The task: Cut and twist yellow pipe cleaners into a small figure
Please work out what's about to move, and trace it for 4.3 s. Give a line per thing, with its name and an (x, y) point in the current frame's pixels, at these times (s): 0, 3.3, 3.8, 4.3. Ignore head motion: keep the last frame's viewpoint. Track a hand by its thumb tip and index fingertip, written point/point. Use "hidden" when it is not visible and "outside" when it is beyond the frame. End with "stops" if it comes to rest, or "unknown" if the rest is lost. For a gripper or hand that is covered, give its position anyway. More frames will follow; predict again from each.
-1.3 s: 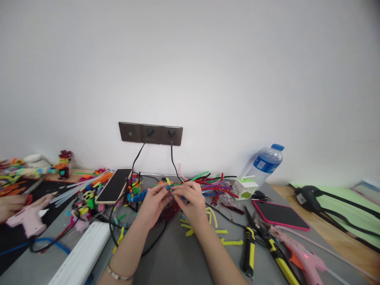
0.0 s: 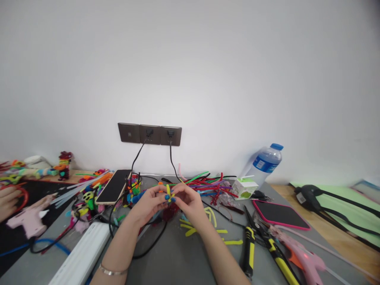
short folded yellow pipe cleaner: (169, 192) (172, 186) stops
left hand: (170, 196)/(168, 192) (167, 188)/(168, 187) stops

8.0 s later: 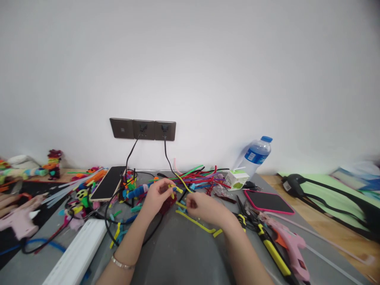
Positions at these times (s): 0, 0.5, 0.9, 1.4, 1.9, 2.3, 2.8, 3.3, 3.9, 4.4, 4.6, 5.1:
short folded yellow pipe cleaner: (178, 189) (180, 190) (179, 189) (179, 188) (173, 182) (174, 183) (172, 183) (171, 184) (171, 186) (181, 174) (185, 173) (171, 179)
short folded yellow pipe cleaner: (172, 195) (174, 197) (173, 198) (173, 196) (168, 191) (168, 191) (167, 190) (165, 190) (165, 192) (167, 200) (170, 228) (170, 228)
long yellow pipe cleaner: (185, 207) (206, 180) (199, 192) (210, 178) (194, 182) (192, 185) (190, 187) (189, 187) (188, 182) (197, 177) (200, 178) (190, 183)
bent pale yellow pipe cleaner: hidden (190, 183) (191, 184) (188, 209) stops
left hand: (176, 189)/(175, 187) (178, 191)/(176, 189) (177, 189)/(175, 188) (177, 186)/(175, 185) (171, 182)/(169, 179) (171, 183)/(169, 181) (171, 182)/(169, 180) (167, 181)/(164, 179) (168, 182)/(165, 181) (178, 193)/(175, 192) (185, 209)/(187, 209) (170, 183)/(172, 183)
right hand: (192, 210)/(189, 211) (199, 171)/(206, 175) (196, 181)/(196, 194) (214, 165)/(201, 175) (184, 179)/(186, 180) (181, 182)/(184, 185) (178, 184)/(182, 187) (177, 185)/(177, 183) (177, 186)/(175, 188) (188, 176)/(187, 178) (190, 176)/(190, 176) (177, 184)/(179, 184)

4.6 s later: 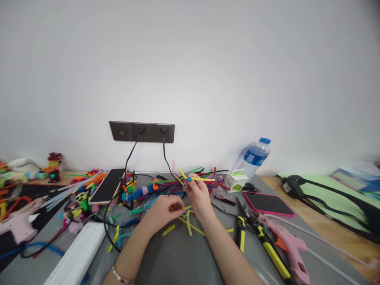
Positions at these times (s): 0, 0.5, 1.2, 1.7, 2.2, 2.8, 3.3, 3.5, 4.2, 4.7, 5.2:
short folded yellow pipe cleaner: (183, 175) (170, 181) (164, 181) (172, 186) (174, 189) stops
long yellow pipe cleaner: (199, 180) (189, 186) (183, 185) (182, 181) (177, 179) (178, 181) (186, 181) (186, 181) stops
left hand: (184, 211)/(186, 212) (170, 185)/(171, 185) (165, 184)/(167, 192) (173, 190)/(175, 199) (175, 192)/(173, 205) (174, 193)/(173, 205) (174, 193)/(177, 196) (174, 194)/(177, 194) (176, 194)/(176, 201) (175, 194)/(177, 201) (173, 194)/(177, 198)
right hand: (188, 178)/(189, 178) (176, 187)/(178, 186) (177, 186)/(177, 186) (179, 184)/(178, 184) (177, 186)/(176, 185) (175, 188)/(176, 189) (180, 183)/(182, 185) (180, 184)/(183, 186) (181, 184)/(184, 186) (180, 185)/(184, 186) (180, 184)/(180, 184)

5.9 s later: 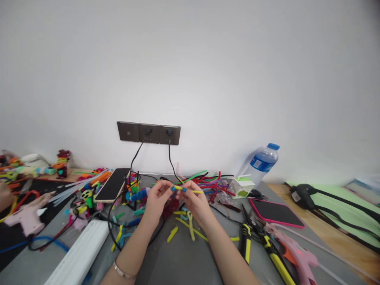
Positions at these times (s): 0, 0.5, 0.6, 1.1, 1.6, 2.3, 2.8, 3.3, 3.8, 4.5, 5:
short folded yellow pipe cleaner: (178, 188) (174, 187) (175, 189) (167, 183) (168, 183) (168, 183) (172, 182) (179, 187) stops
long yellow pipe cleaner: (190, 191) (187, 192) (187, 193) (181, 187) stops
left hand: (174, 187)/(173, 187) (176, 189)/(174, 186) (179, 192)/(178, 188) (173, 186)/(172, 186) (175, 188)/(172, 185) (175, 187)/(172, 185) (175, 188)/(173, 189) (181, 195)/(177, 193) (184, 198)/(179, 197) (176, 195)/(178, 194) (176, 192)/(178, 193)
right hand: (184, 188)/(185, 190) (181, 190)/(183, 194) (181, 190)/(183, 195) (179, 191)/(182, 196) (177, 192)/(180, 198) (180, 189)/(182, 191) (180, 190)/(182, 191) (181, 189)/(183, 191) (182, 188)/(184, 187) stops

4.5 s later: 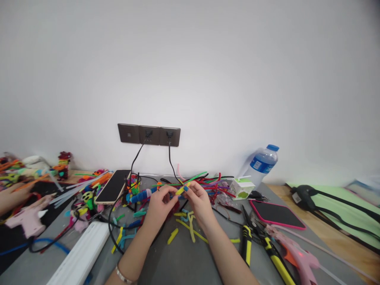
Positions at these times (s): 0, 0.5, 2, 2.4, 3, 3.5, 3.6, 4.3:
short folded yellow pipe cleaner: (179, 192) (179, 191) (172, 194) (172, 194) (164, 190) (168, 192) (167, 192) (177, 191)
long yellow pipe cleaner: (182, 189) (182, 188) (178, 191) (179, 191) (168, 186) (173, 190) (173, 190) (179, 191)
left hand: (177, 196)/(179, 196) (176, 194)/(178, 194) (179, 194)/(178, 193) (179, 194)/(176, 194) (168, 189)/(167, 190) (172, 191)/(172, 192) (172, 191)/(171, 192) (175, 192)/(173, 198)
right hand: (184, 187)/(186, 189) (184, 188)/(185, 189) (183, 188)/(181, 192) (185, 188)/(183, 190) (177, 197)/(171, 184) (179, 194)/(175, 186) (178, 193)/(175, 187) (180, 192)/(176, 190)

